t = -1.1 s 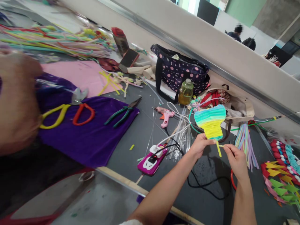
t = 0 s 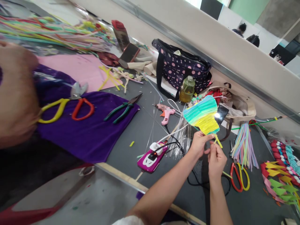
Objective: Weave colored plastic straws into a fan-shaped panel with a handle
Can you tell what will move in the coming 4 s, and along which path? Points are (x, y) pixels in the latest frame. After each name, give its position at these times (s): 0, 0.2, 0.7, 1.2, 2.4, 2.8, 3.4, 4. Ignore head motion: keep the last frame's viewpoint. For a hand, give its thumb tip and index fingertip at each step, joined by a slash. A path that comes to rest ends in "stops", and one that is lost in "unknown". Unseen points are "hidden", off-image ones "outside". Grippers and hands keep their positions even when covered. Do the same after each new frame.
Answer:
teal and yellow woven fan with handle: (203, 116) (204, 116) (208, 116) (211, 120) (205, 115) (208, 117) (210, 119) (206, 118)
yellow wrapping straw: (215, 143) (216, 143) (220, 147) (222, 146) (218, 144) (220, 148) (222, 148) (218, 146)
left hand: (216, 136)/(214, 133) (216, 136)/(214, 133) (218, 138)/(216, 132) (218, 141)/(218, 134) (216, 135)/(215, 131) (218, 138)/(217, 132) (218, 140)/(217, 134) (216, 138)/(215, 135)
right hand: (213, 145)/(209, 143) (214, 146)/(209, 146) (224, 147)/(220, 145) (225, 146)/(221, 147) (217, 147)/(212, 148) (223, 149)/(221, 150) (223, 147)/(221, 153) (217, 145)/(212, 145)

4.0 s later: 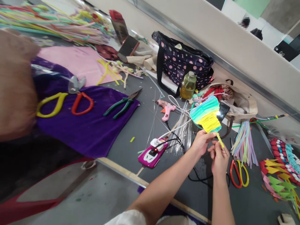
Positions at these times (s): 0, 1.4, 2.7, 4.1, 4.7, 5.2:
teal and yellow woven fan with handle: (207, 115) (210, 116) (205, 112) (205, 114) (208, 114) (213, 118)
yellow wrapping straw: (219, 143) (223, 145) (221, 143) (219, 144) (220, 144) (221, 150)
right hand: (218, 142)/(213, 143) (225, 144)/(222, 146) (224, 147)/(222, 145) (218, 144)/(214, 144) (223, 147)/(221, 146) (223, 150)/(221, 150)

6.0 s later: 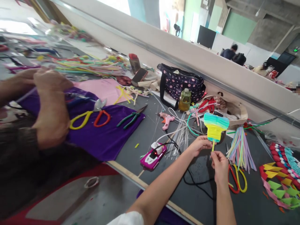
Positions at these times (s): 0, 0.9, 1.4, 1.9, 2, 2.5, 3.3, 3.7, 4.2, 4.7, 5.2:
teal and yellow woven fan with handle: (216, 127) (219, 127) (220, 129) (217, 133) (216, 133) (214, 128) (203, 122) (197, 119) (205, 117) (208, 120) (199, 121)
left hand: (214, 145)/(215, 141) (216, 145)/(215, 142) (216, 145)/(214, 142) (215, 149)/(213, 149) (214, 150)/(212, 149) (215, 149)/(213, 149) (214, 144)/(214, 146) (212, 142)/(212, 143) (212, 143)/(212, 144) (213, 145)/(213, 147) (210, 143)/(211, 145)
right hand: (212, 152)/(212, 155) (213, 154)/(212, 155) (214, 154)/(212, 155) (213, 151)/(211, 153) (212, 151)/(210, 153) (217, 156)/(214, 157) (212, 155)/(211, 156) (208, 156)/(208, 156) (214, 155)/(213, 157) (220, 153)/(219, 155) (214, 154)/(213, 154)

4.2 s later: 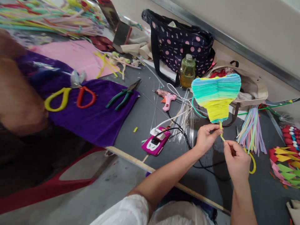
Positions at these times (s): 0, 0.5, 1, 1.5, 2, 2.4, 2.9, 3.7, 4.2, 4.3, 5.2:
teal and yellow woven fan with handle: (217, 97) (221, 102) (208, 103) (203, 94) (215, 95) (211, 102) (202, 97) (213, 99) (205, 100) (203, 99) (214, 101)
yellow wrapping straw: (224, 140) (227, 140) (225, 139) (218, 136) (224, 138) (226, 139) (219, 137) (226, 140) (221, 139) (221, 138) (226, 142)
right hand: (226, 144)/(224, 145) (234, 142)/(231, 142) (225, 141)/(223, 140) (215, 144)/(214, 141) (229, 143)/(227, 141) (230, 141)/(227, 141) (216, 142)/(213, 140) (231, 143)/(228, 143) (219, 143)/(216, 141) (218, 144)/(215, 141) (229, 143)/(226, 144)

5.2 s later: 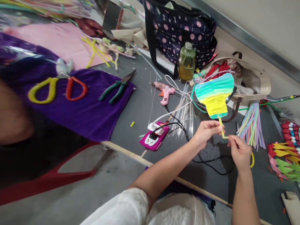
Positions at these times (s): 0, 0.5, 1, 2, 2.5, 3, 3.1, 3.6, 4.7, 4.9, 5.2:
teal and yellow woven fan with handle: (215, 95) (207, 93) (216, 90) (205, 94) (222, 91) (213, 94) (210, 94) (210, 90) (205, 91) (206, 88) (215, 88)
right hand: (230, 139)/(226, 140) (220, 139)/(216, 137) (223, 143)/(220, 143) (218, 140)/(214, 137) (225, 144)/(221, 143) (226, 139)/(224, 141) (224, 139)/(221, 140) (220, 143)/(218, 141) (220, 140)/(216, 139) (220, 142)/(216, 140) (226, 144)/(222, 142)

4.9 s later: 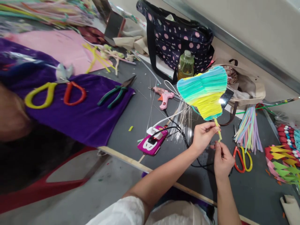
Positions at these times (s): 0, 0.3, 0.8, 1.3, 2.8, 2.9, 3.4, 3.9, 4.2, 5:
teal and yellow woven fan with handle: (204, 93) (213, 93) (215, 99) (203, 97) (218, 102) (215, 99) (210, 93) (223, 99) (223, 102) (212, 95)
yellow wrapping straw: (219, 140) (221, 142) (224, 144) (220, 141) (222, 146) (222, 144) (218, 142) (223, 146) (224, 146) (219, 142)
left hand: (221, 128)/(220, 129) (221, 129)/(221, 130) (225, 132)/(223, 133) (221, 127)/(220, 128) (225, 133)/(223, 133) (224, 132)/(222, 132) (222, 130)/(220, 130) (226, 135)/(224, 135) (228, 137)/(226, 137) (221, 131)/(221, 131)
right hand: (218, 146)/(215, 143) (224, 147)/(220, 146) (226, 143)/(223, 145) (217, 143)/(213, 144) (222, 142)/(216, 143) (220, 142)/(214, 142) (218, 147)/(212, 148) (230, 147)/(224, 147) (228, 143)/(223, 145) (218, 147)/(212, 149)

